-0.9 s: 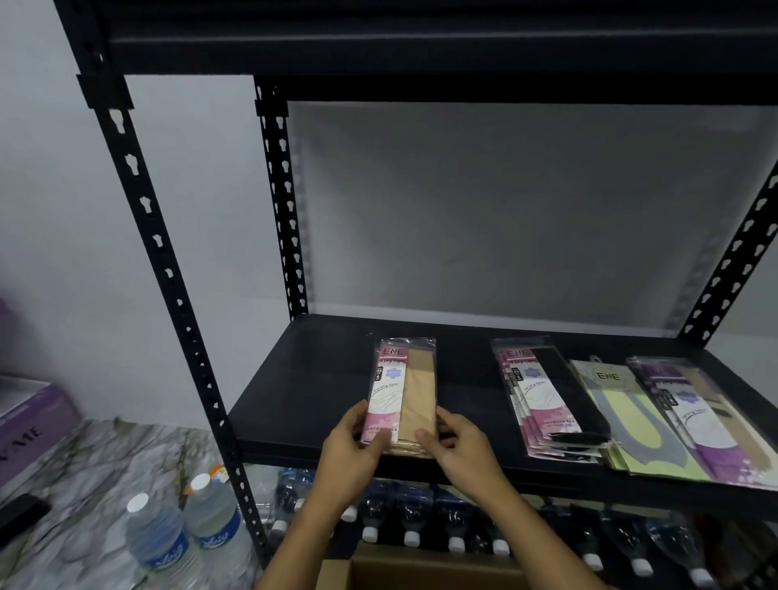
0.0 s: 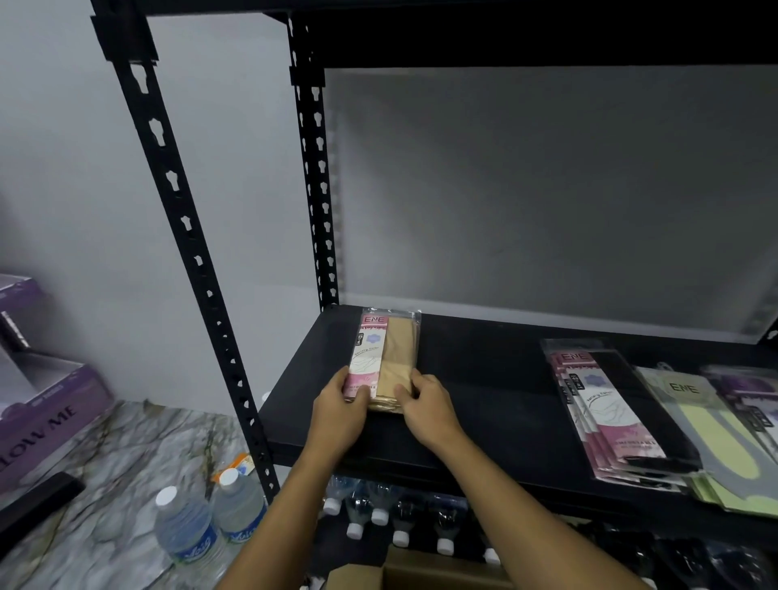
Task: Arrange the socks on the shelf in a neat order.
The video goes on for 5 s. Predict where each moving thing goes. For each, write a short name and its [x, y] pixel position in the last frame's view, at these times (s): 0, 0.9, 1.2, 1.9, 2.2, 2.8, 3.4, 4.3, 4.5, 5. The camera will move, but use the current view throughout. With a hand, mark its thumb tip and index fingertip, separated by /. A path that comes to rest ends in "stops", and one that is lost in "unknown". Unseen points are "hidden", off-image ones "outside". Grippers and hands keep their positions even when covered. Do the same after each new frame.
stack of black sock packs with pink labels: [617, 410] [616, 409] [617, 403] [614, 403] [613, 402] [574, 394] [494, 374] stops
left hand: [363, 388]/[347, 366] [605, 445]/[571, 405] [649, 457]/[607, 419] [634, 457]/[608, 421] [626, 455]/[616, 420] [581, 449]/[574, 414] [479, 407]/[472, 383] [562, 424]/[541, 387] [665, 470]/[639, 425] [749, 493]/[707, 447]
right hand: [399, 385]/[405, 375] [668, 426]/[688, 398] [673, 449]/[685, 424] [663, 453]/[671, 424] [652, 452]/[659, 425] [602, 444]/[616, 418] [508, 414]/[531, 390] [617, 423]/[633, 397] [727, 452]/[748, 427] [753, 470]/[762, 455]

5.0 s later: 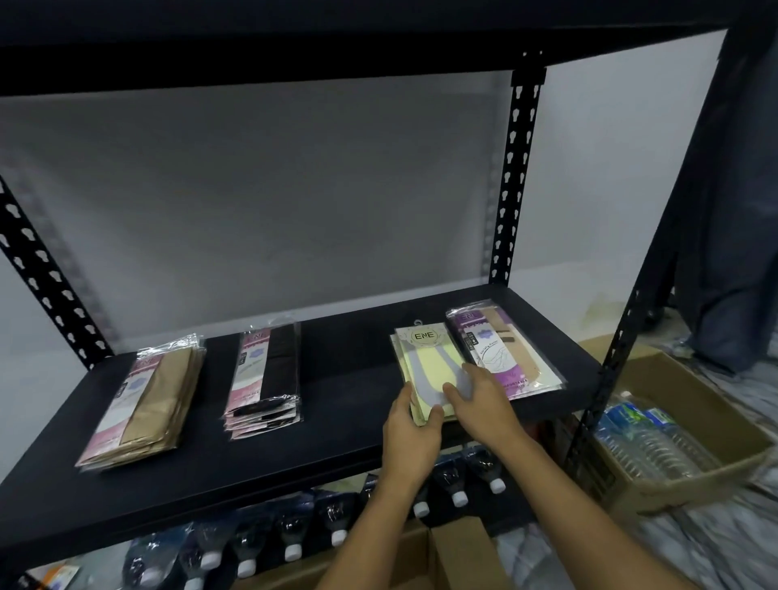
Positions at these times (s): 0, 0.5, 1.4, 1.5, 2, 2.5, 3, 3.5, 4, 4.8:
yellow-green packs of grey liner socks: [432, 367] [432, 364] [427, 369] [418, 370] [365, 363] stops
purple-label pack of beige socks: [502, 349] [502, 349] [502, 349] [502, 349] [502, 349] [502, 349] [502, 349] [501, 346] [504, 341] [449, 338]
left hand: [440, 405]/[421, 379] [447, 396]/[424, 373] [426, 411]/[405, 385] [415, 414]/[395, 387] [357, 403]/[340, 379] [356, 390]/[339, 370] [402, 380]/[383, 352] [539, 394]/[509, 365] [527, 388]/[505, 359] [461, 378]/[447, 352]
right hand: [447, 385]/[459, 371] [447, 384]/[460, 364] [441, 394]/[453, 371] [431, 396]/[442, 371] [376, 386]/[385, 365] [373, 374]/[381, 354] [443, 367]/[450, 349] [540, 368]/[559, 350] [538, 368]/[549, 348] [480, 362]/[484, 343]

